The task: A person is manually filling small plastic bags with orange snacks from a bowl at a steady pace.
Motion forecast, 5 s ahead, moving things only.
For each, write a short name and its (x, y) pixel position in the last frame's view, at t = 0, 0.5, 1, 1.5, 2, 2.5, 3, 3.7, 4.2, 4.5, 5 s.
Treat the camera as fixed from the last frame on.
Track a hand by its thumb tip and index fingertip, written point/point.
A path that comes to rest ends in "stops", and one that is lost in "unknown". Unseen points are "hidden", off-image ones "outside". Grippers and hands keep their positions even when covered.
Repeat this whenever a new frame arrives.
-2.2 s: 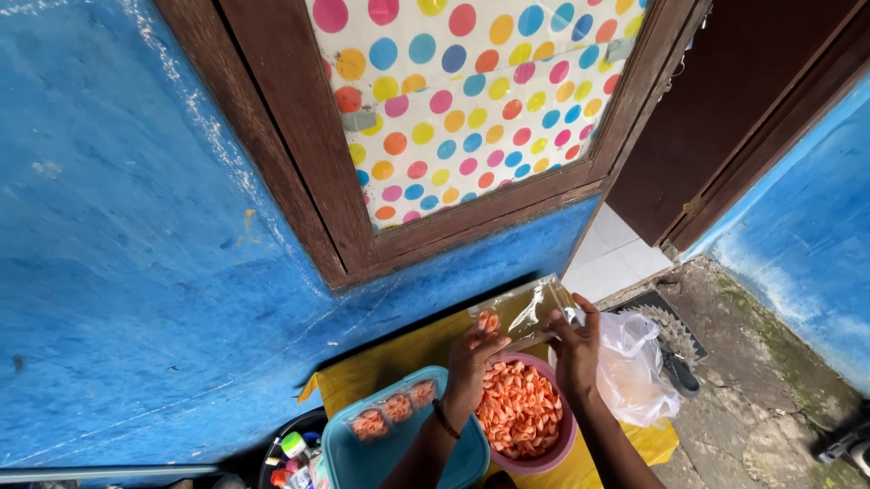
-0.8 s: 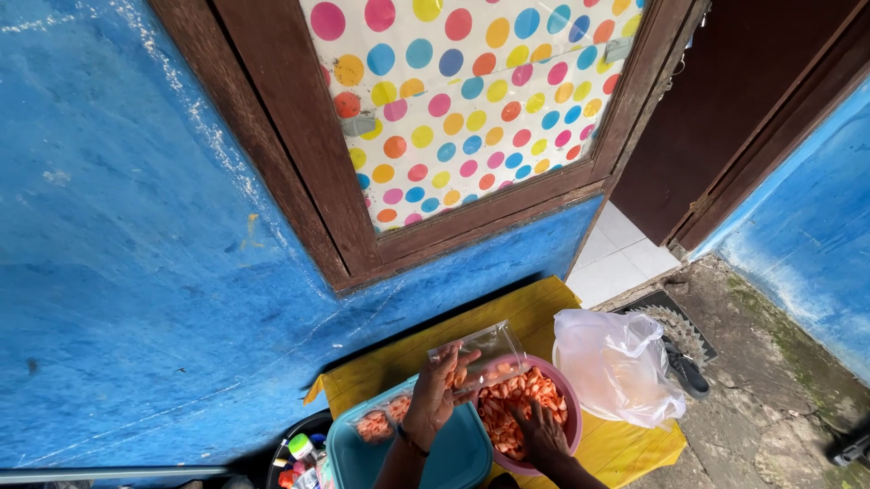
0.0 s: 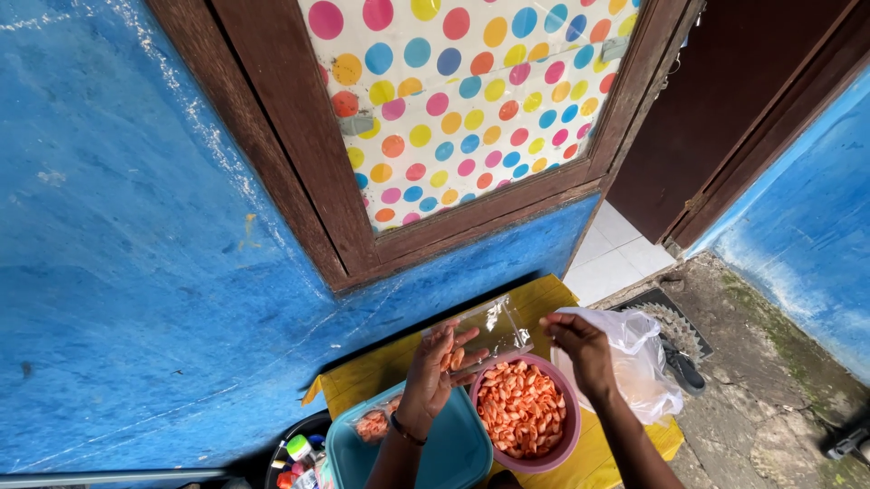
small clear plastic bag: (478, 336) (490, 339) (493, 344) (493, 346) (494, 347) (494, 348) (493, 350) (514, 315) (539, 309) stops
orange snack piece: (544, 322) (539, 320) (538, 326) (539, 332) (548, 325) (536, 334) (527, 344) (519, 313) (535, 306) hidden hidden
left hand: (450, 329)/(460, 318) (464, 329)/(474, 319) (470, 332)/(480, 324) (469, 335)/(480, 325) (471, 337)/(482, 326) (470, 338)/(481, 327) (469, 340)/(481, 330) (484, 316)/(492, 306) (512, 313)/(521, 300) (541, 329)/(537, 316) (532, 328)/(529, 312)
right hand: (550, 330)/(548, 318) (549, 321)/(541, 313) (545, 325)/(536, 326) (548, 325)/(547, 330) (549, 326)/(545, 317) (538, 333)/(529, 346) (538, 345)/(539, 349) (550, 326)/(549, 306) (548, 305)/(540, 304) (547, 305)/(548, 306) (530, 320)/(531, 324)

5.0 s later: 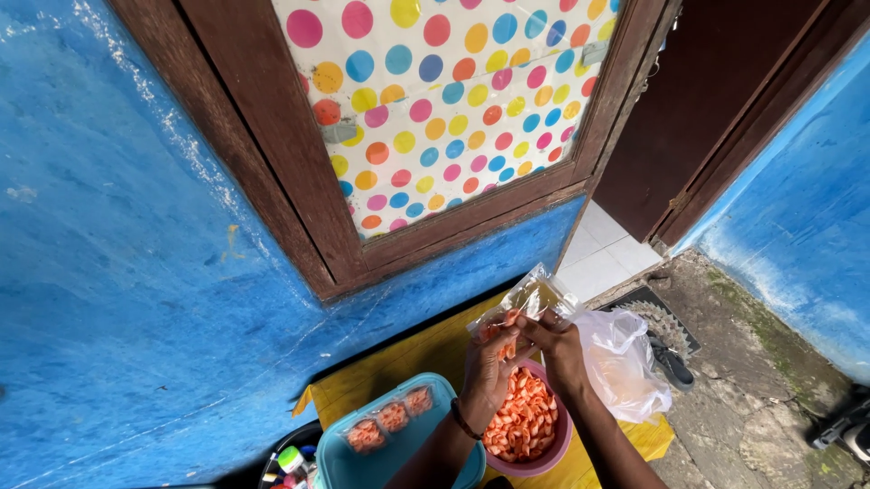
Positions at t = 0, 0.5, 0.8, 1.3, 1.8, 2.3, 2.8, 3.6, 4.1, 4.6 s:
small clear plastic bag: (522, 315) (527, 332) (519, 347) (520, 351) (516, 348) (517, 339) (518, 353) (488, 351) (477, 351) (481, 315)
left hand: (519, 330)/(516, 314) (494, 337)/(507, 337) (510, 341)/(507, 348) (515, 353)/(513, 355) (509, 343)/(503, 351) (506, 343)/(507, 350) (508, 356)/(506, 367) (468, 347)/(474, 335) (457, 344)/(460, 337) (454, 311)/(460, 302)
right hand: (517, 322)/(518, 326) (523, 340)/(518, 343) (523, 335)/(509, 345) (527, 341)/(517, 350) (526, 338)/(521, 346) (516, 349)/(517, 355) (534, 338)/(546, 311) (528, 346)/(528, 349) (535, 350)/(525, 346) (510, 435)/(498, 411)

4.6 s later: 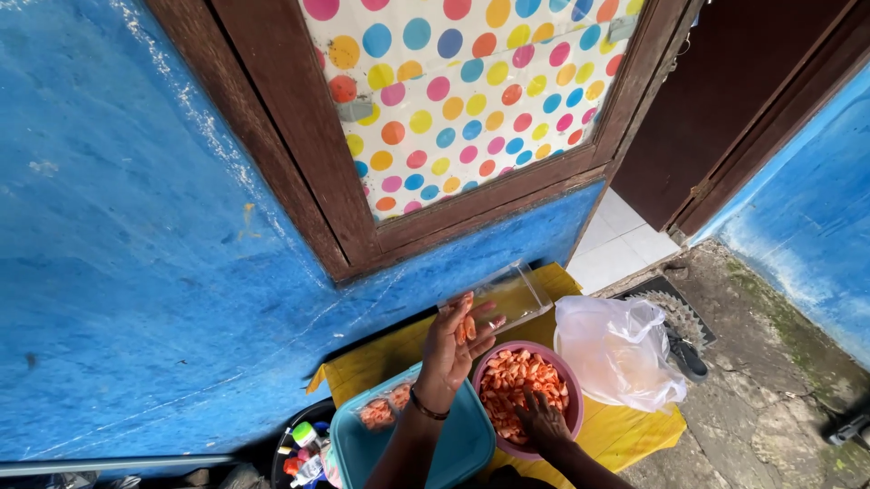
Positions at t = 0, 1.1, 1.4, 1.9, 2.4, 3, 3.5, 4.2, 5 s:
small clear plastic bag: (495, 306) (506, 317) (511, 316) (519, 322) (526, 311) (530, 302) (526, 304) (503, 323) (503, 330)
orange snack piece: hidden (550, 300) (547, 317) (533, 321) (519, 312) hidden hidden hidden hidden
left hand: (467, 301)/(473, 293) (481, 313)/(485, 306) (488, 313)/(500, 312) (498, 315)/(507, 307) (494, 305)/(498, 306) (500, 302)/(501, 296) (518, 317)/(504, 301) (498, 320)/(493, 310) (475, 309)/(488, 323)
right hand: (520, 425)/(508, 400) (556, 298)/(550, 298) (561, 297)/(542, 312) (555, 316)/(545, 333) (577, 308)/(568, 278) (518, 303)/(526, 300) (533, 303)/(537, 291) (540, 315)/(549, 301) (548, 318)/(542, 330)

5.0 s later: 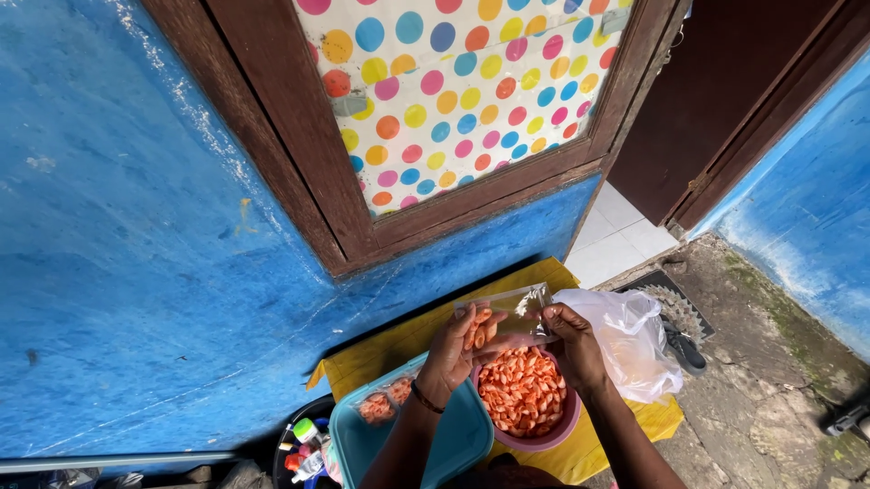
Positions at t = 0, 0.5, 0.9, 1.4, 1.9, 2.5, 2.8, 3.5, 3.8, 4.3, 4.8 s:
small clear plastic bag: (503, 319) (475, 332) (481, 330) (481, 326) (489, 312) (496, 321) (501, 325) (516, 332) (518, 334) (515, 340) (512, 342)
orange snack piece: hidden hidden hidden hidden (550, 301) (543, 304) (528, 329) (520, 338) hidden hidden hidden
left hand: (475, 298)/(488, 312) (444, 320)/(460, 316) (450, 316)/(466, 311) (451, 314)/(467, 309) (456, 301)/(469, 303) (466, 310)/(478, 306) (470, 312)/(487, 307) (494, 299)/(504, 320) (497, 310)/(510, 308) (511, 340)/(508, 326) (506, 345)/(507, 329)
right hand: (546, 306)/(541, 319) (506, 401)/(512, 373) (513, 417)/(512, 398) (531, 385)/(533, 401) (559, 299)/(558, 293) (552, 300)/(547, 302) (551, 307)/(532, 329) (564, 308)/(533, 344) (564, 311)/(524, 333) (551, 328)/(544, 363) (540, 334)/(520, 342)

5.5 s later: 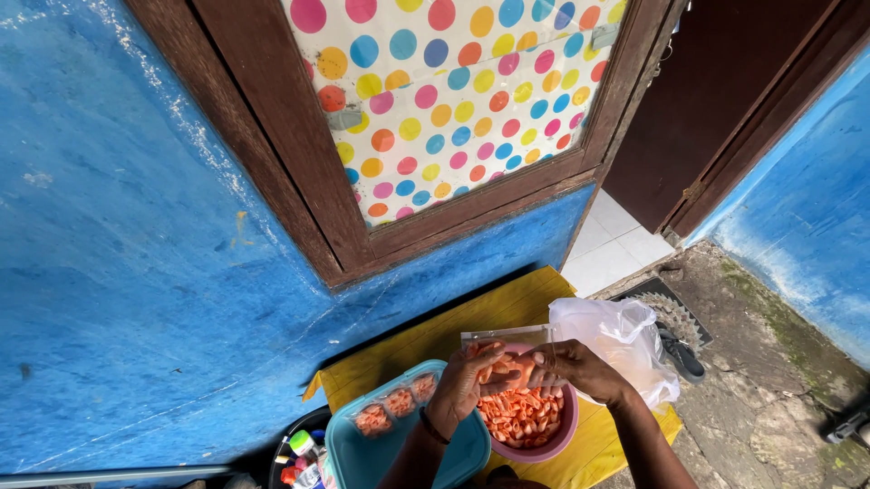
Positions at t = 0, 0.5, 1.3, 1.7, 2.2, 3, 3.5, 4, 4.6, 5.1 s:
small clear plastic bag: (508, 357) (468, 339) (476, 336) (473, 331) (482, 327) (491, 332) (503, 336) (511, 342) (500, 327) (491, 328)
orange snack piece: hidden hidden hidden hidden (527, 310) (500, 341) hidden hidden hidden hidden
left hand: (503, 349)/(507, 347) (451, 333)/(463, 334) (455, 331)/(469, 330) (454, 325)/(466, 326) (465, 318)/(473, 320) (479, 317)/(485, 318) (492, 318)/(496, 327) (517, 327)/(500, 343) (496, 319)/(493, 329) (483, 328)/(485, 320)
right hand: (536, 358)/(523, 369) (542, 352)/(523, 355) (512, 425)/(502, 404) (527, 362)/(519, 363) (535, 304)/(535, 308) (521, 306)/(515, 347) (523, 317)/(521, 347) (543, 331)/(523, 339) (550, 342)/(542, 335) (540, 339)/(535, 332)

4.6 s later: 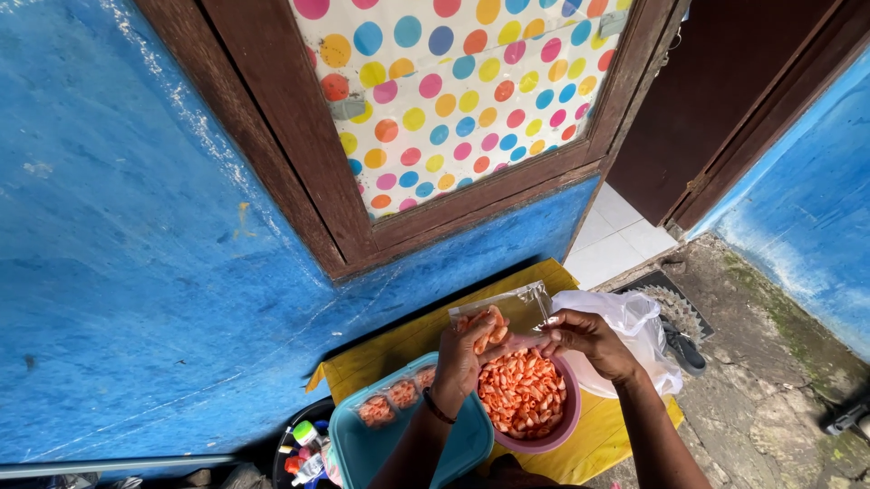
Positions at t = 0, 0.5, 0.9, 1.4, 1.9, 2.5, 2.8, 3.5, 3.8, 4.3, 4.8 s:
small clear plastic bag: (502, 319) (493, 320) (472, 311) (476, 314) (473, 310) (473, 313) (482, 323) (479, 324) (484, 330) (498, 328) (506, 328)
orange snack piece: hidden hidden hidden hidden hidden (537, 319) (534, 314) (534, 320) (528, 322) (513, 333) hidden
left hand: (497, 312)/(494, 322) (484, 320)/(486, 313) (457, 308)/(465, 308) (461, 313)/(469, 309) (456, 308)/(466, 307) (458, 309)/(466, 302) (472, 309)/(478, 316) (468, 311)/(474, 322) (477, 309)/(475, 325) (487, 311)/(482, 322) (495, 321)/(496, 314)
right hand: (551, 335)/(544, 328) (542, 331)/(537, 324) (511, 410)/(506, 372) (506, 429)/(508, 398) (502, 425)/(508, 398) (552, 332)/(536, 339) (546, 316)/(547, 333) (546, 323)/(554, 339) (541, 330)/(545, 342) (542, 332)/(524, 333) (536, 327)/(520, 339)

